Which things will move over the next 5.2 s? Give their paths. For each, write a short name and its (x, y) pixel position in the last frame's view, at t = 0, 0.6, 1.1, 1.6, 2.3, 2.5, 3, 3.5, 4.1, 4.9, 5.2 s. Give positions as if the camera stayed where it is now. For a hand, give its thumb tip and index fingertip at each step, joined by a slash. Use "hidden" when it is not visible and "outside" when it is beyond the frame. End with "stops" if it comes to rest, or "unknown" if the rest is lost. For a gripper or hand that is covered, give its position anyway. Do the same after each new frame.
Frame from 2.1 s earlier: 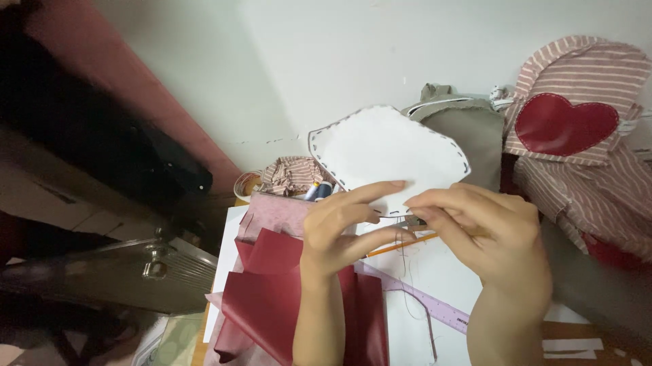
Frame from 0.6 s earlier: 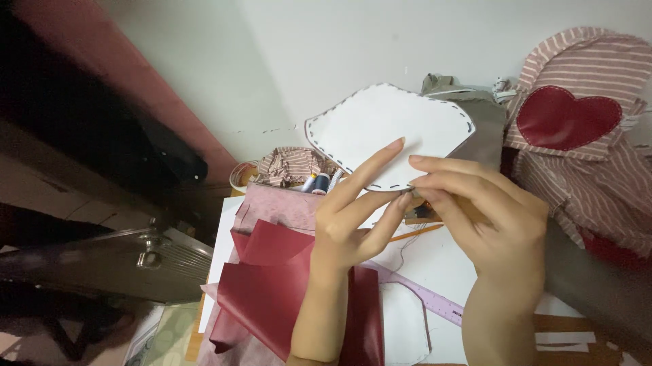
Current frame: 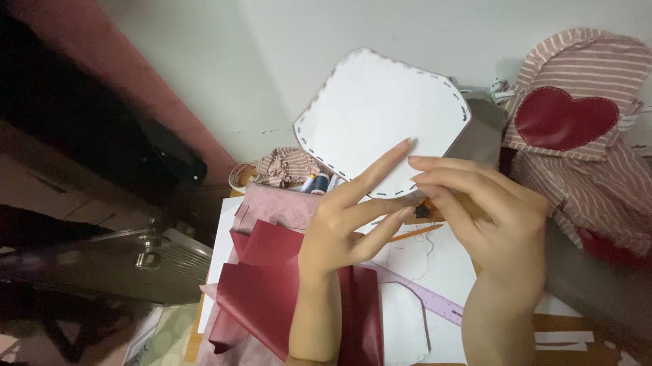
red leather piece with white stitched backing: (382, 122) (388, 173) (385, 173) (383, 174) (380, 181) (383, 183) (382, 185) (379, 193) (343, 193) (393, 239) (400, 241)
sewing needle with dark thread: (416, 189) (412, 185) (410, 185) (407, 188) (409, 183) (412, 182) (409, 185) (429, 181) (461, 166) (403, 218) (408, 216)
orange pencil: (407, 235) (407, 235) (407, 235) (407, 235) (407, 235) (407, 235) (407, 235) (407, 235) (390, 267) (402, 272) (402, 272)
left hand: (406, 208)/(414, 208) (391, 197)/(394, 171) (398, 195)/(399, 176) (387, 189)/(398, 178) (388, 191)/(391, 178) (397, 198)/(391, 179) (389, 193)/(389, 178) (380, 194)/(379, 184) (326, 193)/(327, 190) (392, 218)/(391, 216) (396, 219)/(395, 215)
right hand: (429, 179)/(420, 176) (430, 185)/(424, 176) (429, 183)/(423, 177) (427, 184)/(420, 179) (425, 184)/(421, 180) (424, 183)/(422, 179) (421, 185)/(417, 186) (440, 174)/(435, 180) (477, 163)/(469, 161) (413, 232)/(400, 201) (419, 222)/(407, 208)

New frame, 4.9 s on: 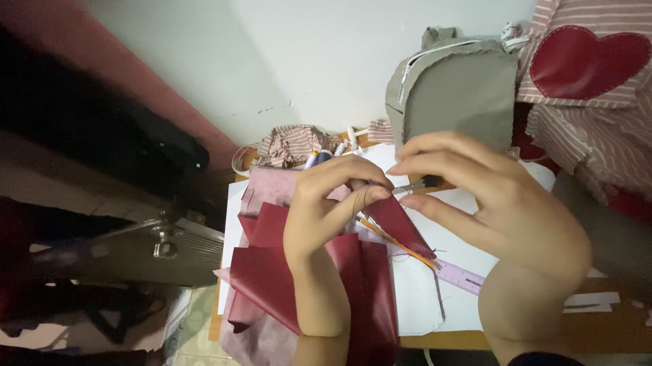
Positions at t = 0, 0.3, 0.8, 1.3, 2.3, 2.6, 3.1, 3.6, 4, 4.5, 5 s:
red leather piece with white stitched backing: (389, 211) (397, 213) (407, 210) (408, 208) (406, 212) (406, 212) (405, 214) (402, 214) (399, 212) (397, 200) (387, 182)
sewing needle with dark thread: (397, 189) (402, 187) (404, 184) (408, 181) (400, 183) (400, 185) (403, 185) (415, 173) (430, 162) (416, 167) (431, 163)
orange pencil: (397, 243) (397, 243) (397, 243) (397, 243) (397, 243) (397, 243) (397, 243) (411, 237) (404, 248) (399, 252) (396, 252)
left hand: (386, 190)/(385, 188) (391, 191)/(390, 186) (395, 189)/(398, 182) (391, 183)/(396, 184) (386, 189)/(389, 188) (388, 188)/(388, 187) (387, 187)/(389, 187) (385, 189)/(386, 188) (379, 189)/(378, 187) (374, 185)/(377, 183) (366, 179)/(369, 177)
right hand: (409, 203)/(393, 171) (415, 192)/(400, 178) (419, 181)/(412, 177) (424, 178)/(419, 173) (414, 188)/(400, 172) (412, 192)/(405, 181) (414, 183)/(414, 179) (440, 162)/(432, 164) (447, 146)/(445, 151) (442, 158)/(442, 150) (449, 145)/(448, 155)

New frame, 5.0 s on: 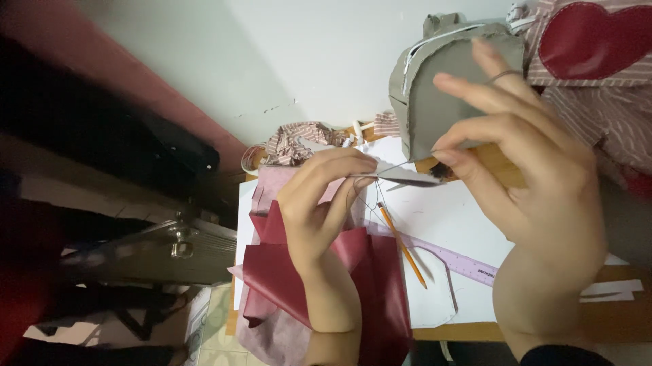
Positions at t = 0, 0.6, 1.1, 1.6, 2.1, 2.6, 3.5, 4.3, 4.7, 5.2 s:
red leather piece with white stitched backing: (387, 176) (350, 145) (299, 93) (288, 67) (399, 176) (415, 178) (405, 169) (398, 174) (401, 177) (392, 184)
sewing needle with dark thread: (430, 155) (423, 169) (362, 79) (401, 125) (443, 174) (473, 161) (447, 133) (437, 136) (439, 132) (462, 115)
orange pencil: (402, 246) (399, 243) (383, 237) stops
left hand: (366, 173)/(369, 171) (333, 189)/(343, 176) (273, 105)/(276, 91) (233, 65)/(248, 52) (376, 180)/(379, 172) (398, 177)/(401, 171) (382, 159)/(386, 157) (384, 166)/(383, 159) (385, 166)/(386, 162) (376, 172)/(376, 170)
right hand: (447, 135)/(447, 145) (442, 142)/(442, 155) (378, 59)/(387, 73) unknown

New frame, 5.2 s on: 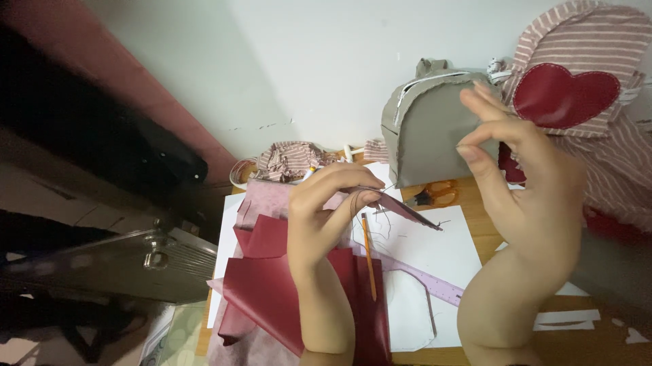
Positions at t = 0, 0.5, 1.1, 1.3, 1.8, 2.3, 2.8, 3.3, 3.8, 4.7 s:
red leather piece with white stitched backing: (390, 203) (393, 197) (419, 202) (417, 201) (413, 196) (409, 195) (409, 196) (407, 198) (407, 198) (393, 193)
sewing needle with dark thread: (456, 146) (430, 165) (408, 173) (407, 175) (408, 175) (404, 173) (402, 175) (400, 177) (403, 175) (440, 152)
left hand: (377, 191)/(376, 189) (381, 184)/(378, 185) (411, 187)/(404, 177) (410, 184)/(398, 171) (401, 179)/(389, 169) (397, 178)/(387, 168) (397, 181)/(392, 172) (393, 179)/(395, 174) (393, 176)/(394, 172) (377, 173)/(378, 173)
right hand: (465, 140)/(471, 147) (436, 171)/(437, 165) (429, 183)/(409, 166) (428, 180)/(411, 166) (424, 177)/(411, 172) (421, 175)/(407, 173) (418, 176)/(406, 175) (415, 179)/(405, 174) (419, 174)/(412, 170) (458, 146)/(453, 148)

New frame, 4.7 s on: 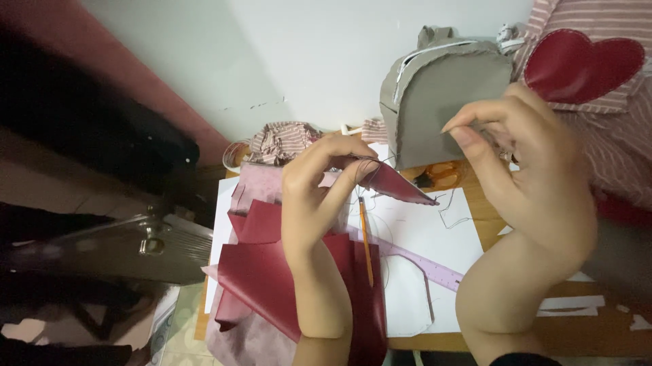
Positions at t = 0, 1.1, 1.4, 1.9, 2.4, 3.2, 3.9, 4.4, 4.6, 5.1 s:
red leather piece with white stitched backing: (387, 180) (402, 183) (403, 182) (401, 181) (407, 182) (404, 181) (419, 188) (434, 190) (435, 191) (443, 194)
sewing needle with dark thread: (441, 133) (402, 156) (418, 149) (449, 126) (407, 157) (441, 130) (444, 158) (446, 178) (447, 171) (454, 169)
left hand: (370, 158)/(370, 158) (395, 164)/(392, 159) (397, 164)/(395, 160) (393, 163)/(389, 162) (398, 167)/(398, 161) (396, 165)/(392, 163) (413, 177)/(413, 167) (429, 184)/(433, 174) (434, 183)/(434, 173) (432, 177)/(436, 164)
right hand: (461, 127)/(455, 129) (418, 160)/(406, 157) (433, 147)/(422, 145) (461, 124)/(456, 124) (419, 158)/(410, 149) (466, 119)/(450, 126) (530, 220)/(494, 211) (463, 177)/(454, 168) (464, 178)/(454, 161) (475, 170)/(466, 169)

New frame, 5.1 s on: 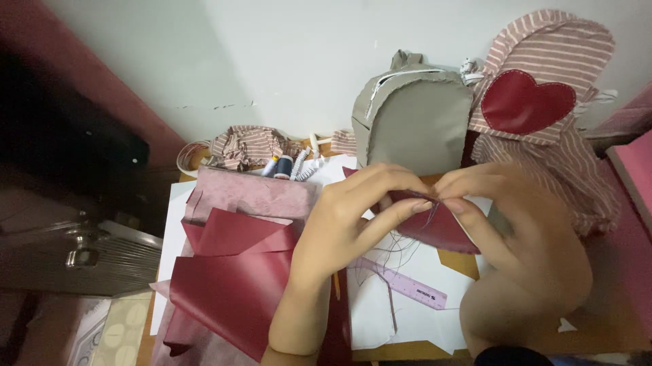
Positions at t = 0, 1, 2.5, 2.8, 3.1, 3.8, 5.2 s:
red leather piece with white stitched backing: (428, 222) (419, 206) (430, 218) (442, 220) (442, 230) (441, 231) (479, 244)
sewing needle with dark thread: (436, 197) (434, 180) (435, 185) (438, 193) (435, 197) (434, 199) (460, 206)
left hand: (422, 207)/(426, 195) (266, 317)/(266, 297) (417, 189)/(432, 158) (424, 196)/(435, 190) (423, 199)/(432, 194) (422, 198)/(430, 198) (448, 216)/(432, 198)
right hand: (456, 199)/(447, 198) (451, 188)/(447, 182) (455, 186)/(442, 186) (467, 200)/(447, 192) (457, 199)/(446, 196) (451, 196)/(440, 195) (481, 207)/(469, 204)

